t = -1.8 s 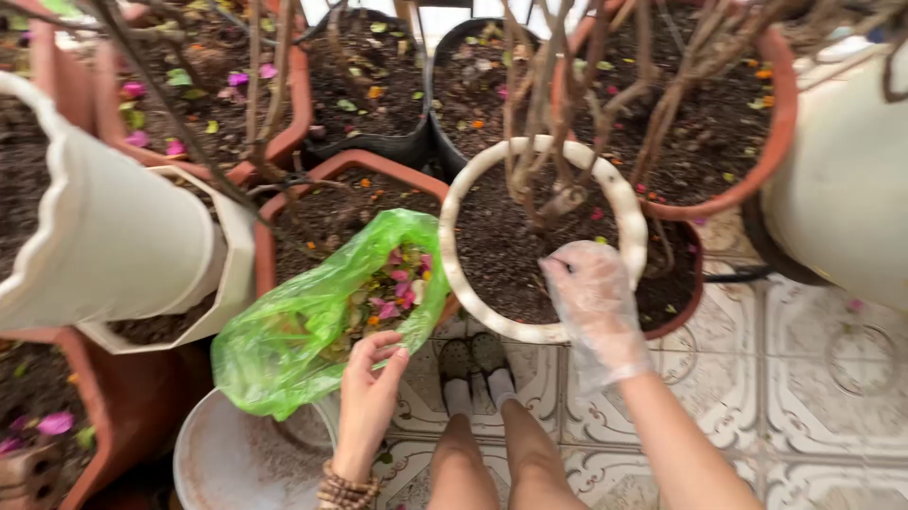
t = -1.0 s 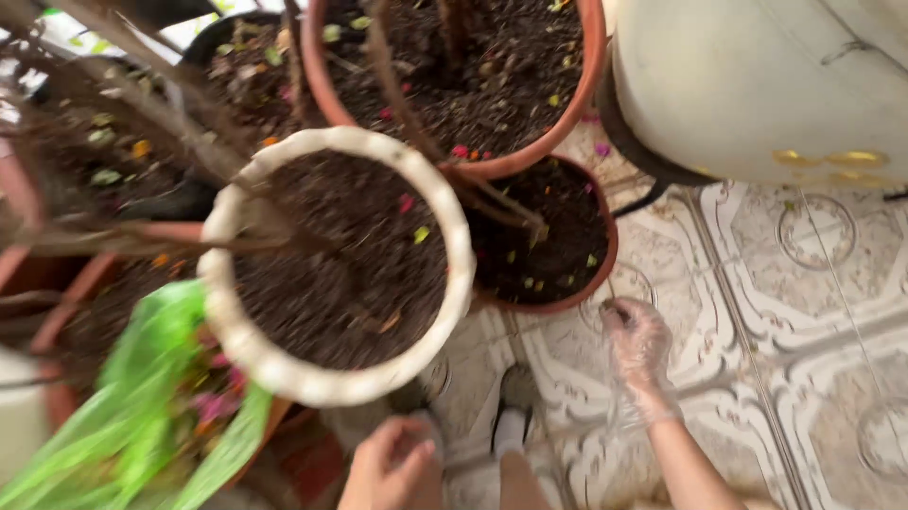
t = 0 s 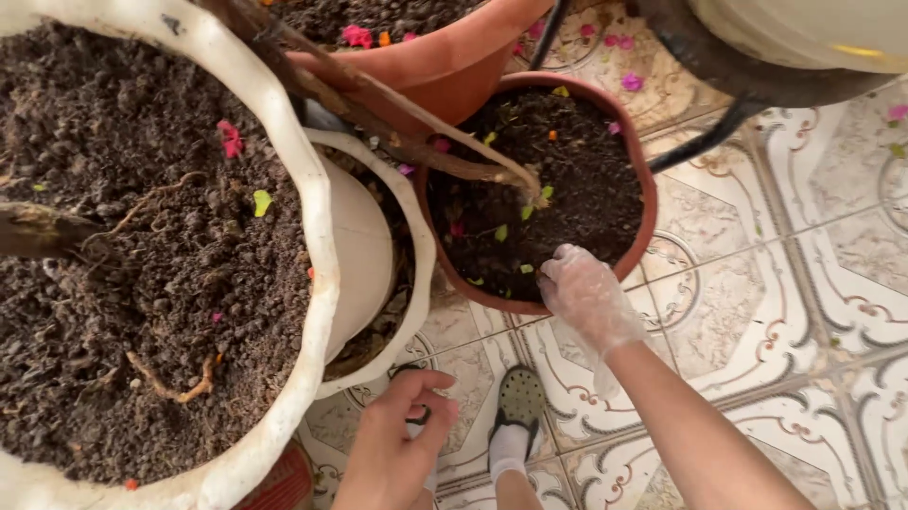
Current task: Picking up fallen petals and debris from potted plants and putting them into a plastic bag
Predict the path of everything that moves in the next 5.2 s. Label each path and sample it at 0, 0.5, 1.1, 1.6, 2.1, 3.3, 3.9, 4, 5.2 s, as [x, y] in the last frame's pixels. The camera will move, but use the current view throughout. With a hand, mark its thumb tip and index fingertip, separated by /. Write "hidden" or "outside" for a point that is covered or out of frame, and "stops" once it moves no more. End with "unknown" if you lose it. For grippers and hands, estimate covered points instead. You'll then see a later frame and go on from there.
bunch of small leaves and pink petals: [525, 266] [527, 265] [480, 245] [487, 244] [462, 318] hidden hidden hidden hidden
left hand: [450, 400]/[453, 385] [436, 397]/[442, 386] [422, 398]/[428, 388] [402, 425]/[408, 406] outside outside outside outside outside
right hand: [542, 276]/[554, 288] [525, 268]/[528, 279] [487, 241]/[482, 249] [492, 247]/[509, 267] [486, 359]/[574, 400] outside unknown

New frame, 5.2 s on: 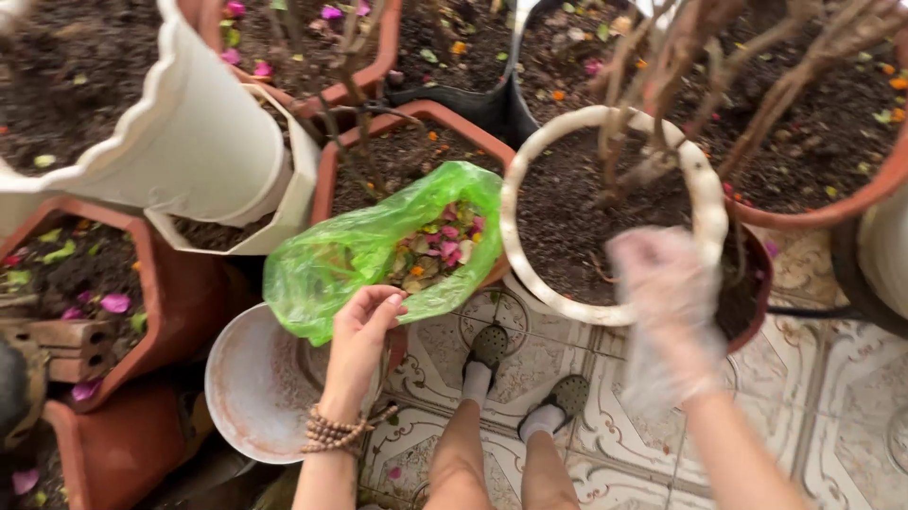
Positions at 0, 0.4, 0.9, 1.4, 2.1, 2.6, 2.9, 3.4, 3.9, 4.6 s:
left hand: [396, 298]/[399, 291] [339, 305]/[342, 297] [380, 305]/[385, 302] [641, 345]/[640, 328] outside outside outside outside outside outside
right hand: [618, 237]/[604, 246] [438, 247]/[433, 238] [445, 255]/[449, 257] [801, 430]/[798, 423] outside outside outside outside outside outside

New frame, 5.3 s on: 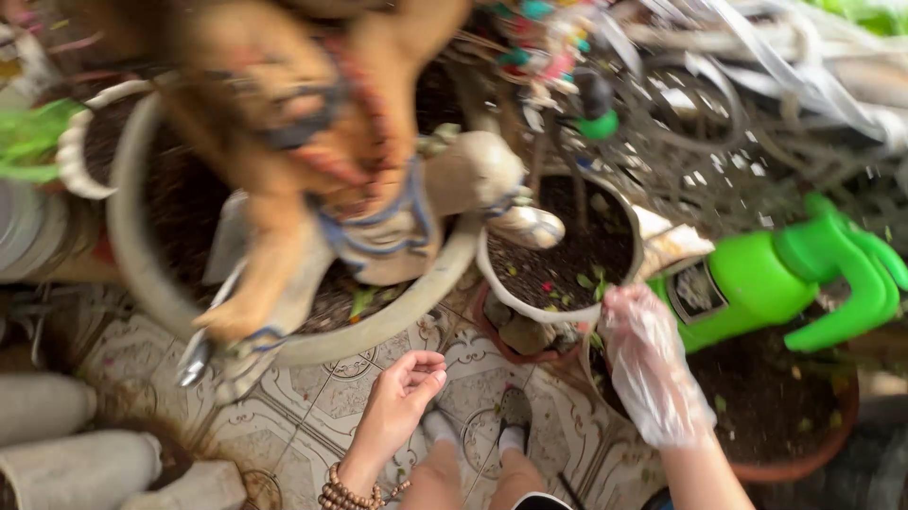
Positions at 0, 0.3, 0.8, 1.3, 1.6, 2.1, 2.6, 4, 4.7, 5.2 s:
bunch of petals with a green leaf: [610, 293] [422, 316] outside outside outside hidden hidden hidden hidden hidden
left hand: [443, 377]/[445, 367] [309, 434]/[318, 419] outside outside outside outside outside outside outside outside
right hand: [608, 299]/[623, 303] [403, 340]/[422, 326] outside outside outside outside [14, 121]/[34, 117] outside outside outside

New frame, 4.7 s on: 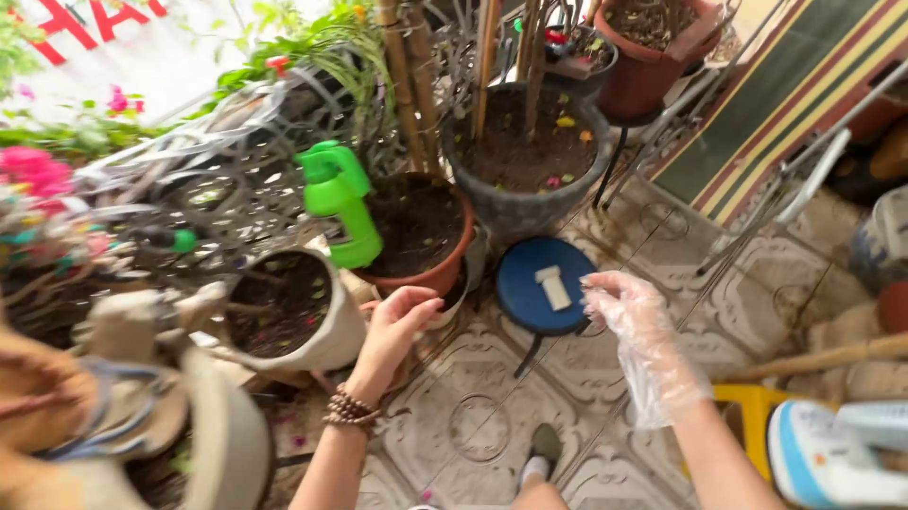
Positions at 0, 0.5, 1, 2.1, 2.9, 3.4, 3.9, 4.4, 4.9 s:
orange petal: [585, 136] [585, 136] [585, 136] hidden outside outside outside hidden hidden
left hand: [439, 302]/[438, 293] [506, 206]/[504, 204] [497, 164]/[497, 165] [490, 217]/[487, 216] outside outside outside unknown
right hand: [587, 297]/[587, 278] [615, 184]/[617, 181] [617, 121]/[614, 116] [552, 115]/[552, 114] outside outside outside outside outside

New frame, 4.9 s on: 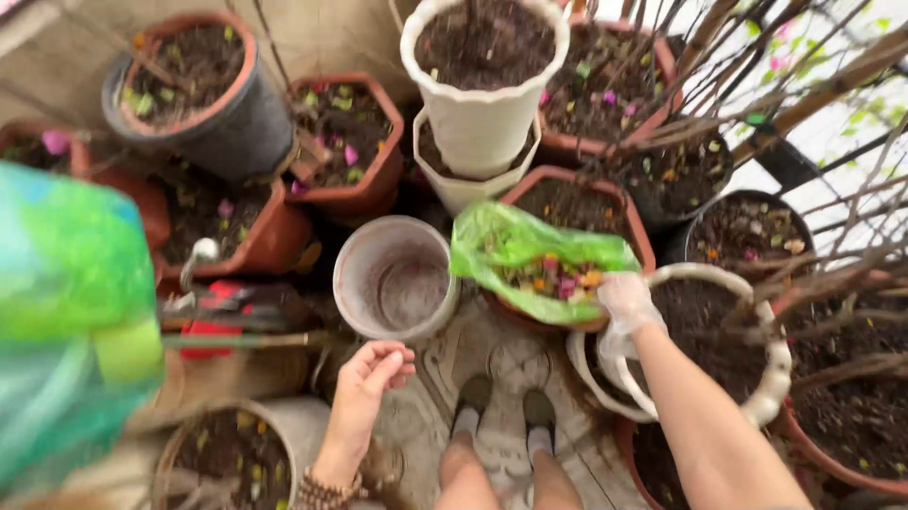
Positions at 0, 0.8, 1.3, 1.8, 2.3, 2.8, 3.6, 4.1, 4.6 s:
left hand: [398, 356]/[405, 351] [398, 277]/[405, 271] [466, 304]/[470, 300] [529, 406]/[521, 401] [520, 413]/[509, 410] [509, 403]/[498, 399] [508, 266]/[530, 259] [500, 381]/[476, 361] [496, 401]/[491, 400]
right hand: [612, 302]/[615, 305] [639, 266]/[583, 265] [623, 313]/[632, 301] [618, 382]/[656, 353] [624, 377]/[652, 352] [625, 365]/[645, 350] stops

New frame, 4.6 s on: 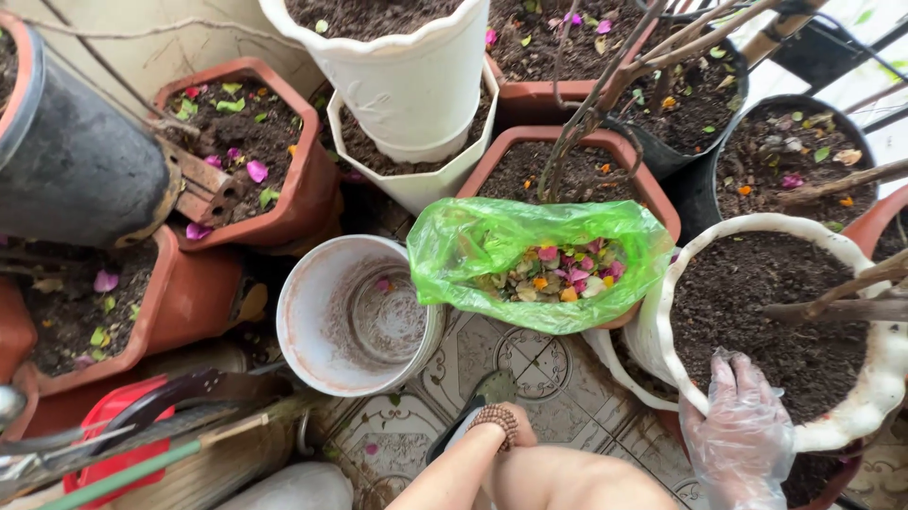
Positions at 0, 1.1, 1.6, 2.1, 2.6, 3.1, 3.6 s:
left hand: [527, 454]/[519, 450] [526, 439]/[530, 411] [565, 314]/[566, 308] outside unknown
right hand: [693, 393]/[720, 358] [690, 396]/[718, 361] [678, 416]/[729, 367] outside outside unknown

